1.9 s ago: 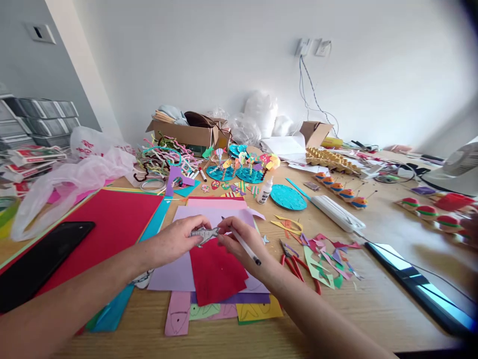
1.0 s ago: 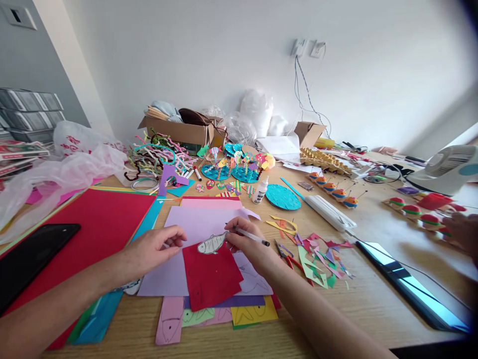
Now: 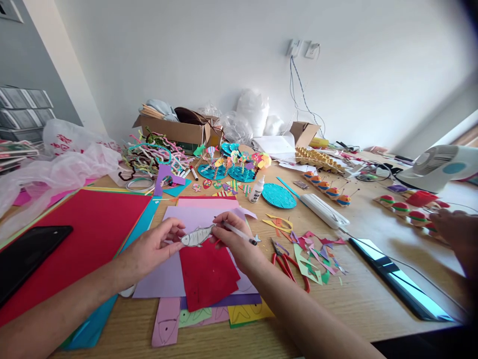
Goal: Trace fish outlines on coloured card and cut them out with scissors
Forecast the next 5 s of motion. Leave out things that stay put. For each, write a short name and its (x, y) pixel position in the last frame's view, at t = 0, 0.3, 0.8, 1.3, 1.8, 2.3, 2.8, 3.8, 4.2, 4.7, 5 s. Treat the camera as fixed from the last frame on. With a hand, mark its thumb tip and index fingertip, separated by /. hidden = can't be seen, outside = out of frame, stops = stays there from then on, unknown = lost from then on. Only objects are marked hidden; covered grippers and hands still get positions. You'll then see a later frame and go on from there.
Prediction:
white pen with black end: (238, 231) (244, 242) (262, 299) (252, 292) (246, 293) (250, 295) (265, 304) (257, 311) (258, 304) (250, 307) (250, 308)
small white paper fish template: (196, 237) (202, 235) (225, 260) (223, 262) (223, 263) (222, 262) (226, 265) (225, 265) stops
left hand: (181, 244)/(187, 236) (193, 230)/(194, 224) (221, 247)/(224, 246) (219, 247)/(224, 249) (215, 246)/(221, 250) (210, 242)/(214, 251) (206, 265)/(224, 272) (205, 264)/(226, 271) (209, 266)/(226, 271) (205, 265)/(226, 270) (203, 266)/(225, 270)
right hand: (212, 231)/(214, 225) (216, 237)/(219, 231) (249, 275)/(238, 267) (239, 278)/(229, 272) (238, 277)/(227, 271) (238, 274)/(230, 272) (247, 284)/(240, 277) (242, 285)/(234, 286) (244, 283)/(235, 282) (235, 283)/(229, 287) (236, 282)/(229, 287)

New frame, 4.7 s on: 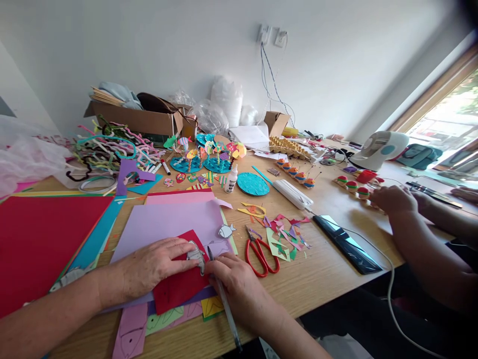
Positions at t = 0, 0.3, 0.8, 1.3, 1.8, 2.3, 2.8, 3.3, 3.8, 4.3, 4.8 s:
white pen with black end: (223, 296) (224, 297) (282, 268) (284, 246) (235, 251) (215, 247) (214, 247) (213, 250) stops
left hand: (178, 263)/(201, 264) (176, 264)/(200, 264) (183, 257)/(198, 265) (184, 259)/(195, 266) (182, 255)/(195, 267) (180, 247)/(190, 257) (181, 249)/(193, 261) (181, 250)/(194, 265) stops
right hand: (209, 276)/(203, 280) (209, 275)/(203, 280) (243, 243)/(235, 247) (244, 227)/(229, 238) (213, 255)/(209, 255) (200, 259)/(193, 256) (200, 260)/(193, 258) (199, 260)/(193, 260) stops

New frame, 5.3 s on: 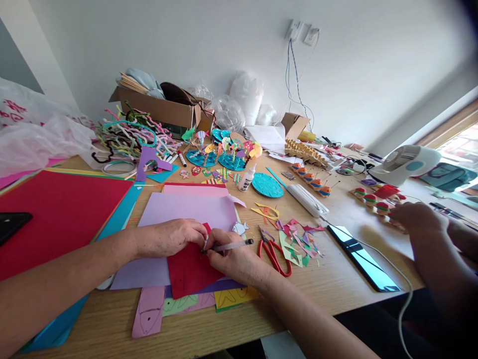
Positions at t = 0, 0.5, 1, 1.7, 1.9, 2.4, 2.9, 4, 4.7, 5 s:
white pen with black end: (228, 246) (228, 245) (226, 242) (227, 241) (227, 241) (227, 242) (224, 236) (226, 230) stops
left hand: (196, 241)/(208, 260) (195, 237)/(206, 251) (196, 237)/(206, 250) (195, 279)/(209, 268) (204, 287)/(212, 264) (206, 289)/(212, 265) (205, 283)/(216, 262) (208, 276)/(217, 267) stops
right hand: (212, 255)/(207, 254) (211, 252)/(208, 252) (211, 249)/(208, 248) (210, 248)/(209, 249) (211, 249)/(208, 248) (210, 249)/(208, 249) (210, 243)/(208, 243) (211, 236)/(209, 235) stops

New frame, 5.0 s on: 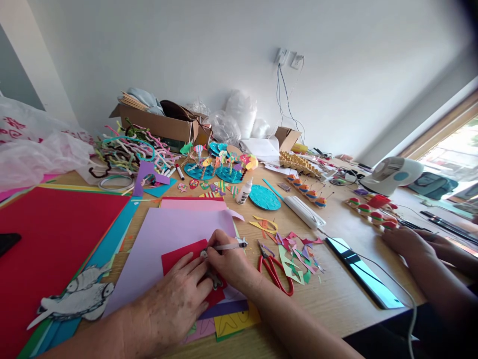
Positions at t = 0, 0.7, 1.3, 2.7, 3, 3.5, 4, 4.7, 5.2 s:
white pen with black end: (226, 246) (229, 249) (234, 254) (241, 264) (241, 266) (242, 267) (242, 265) (242, 267) (245, 273)
left hand: (206, 297)/(214, 289) (205, 294)/(214, 288) (203, 293)/(213, 290) (204, 286)/(216, 284) stops
right hand: (212, 251)/(211, 252) (215, 253)/(214, 254) (219, 259)/(217, 259) (226, 269)/(224, 270) (226, 270)/(226, 271) (226, 270)/(225, 272) (225, 269)/(225, 271) (224, 271)/(224, 274) (227, 278)/(228, 281)

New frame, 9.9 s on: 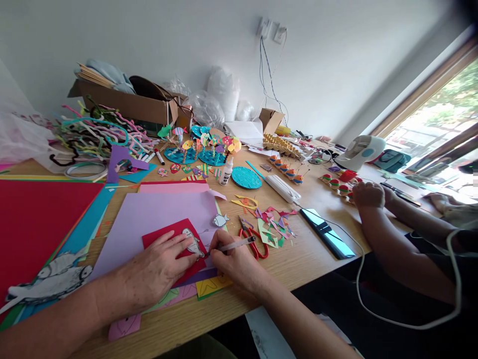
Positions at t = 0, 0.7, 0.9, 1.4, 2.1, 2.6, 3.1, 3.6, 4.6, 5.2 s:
white pen with black end: (232, 245) (227, 244) (227, 250) (226, 251) (226, 251) (225, 253) (225, 255) (224, 254) (222, 249) (221, 246)
right hand: (215, 254)/(214, 254) (211, 252)/(209, 253) (211, 258)/(209, 258) (211, 259)/(209, 258) (211, 258)/(209, 258) (209, 261)/(208, 263) (209, 263)/(206, 264) (206, 261)/(203, 263) (204, 258)/(202, 258) (205, 254)/(202, 254)

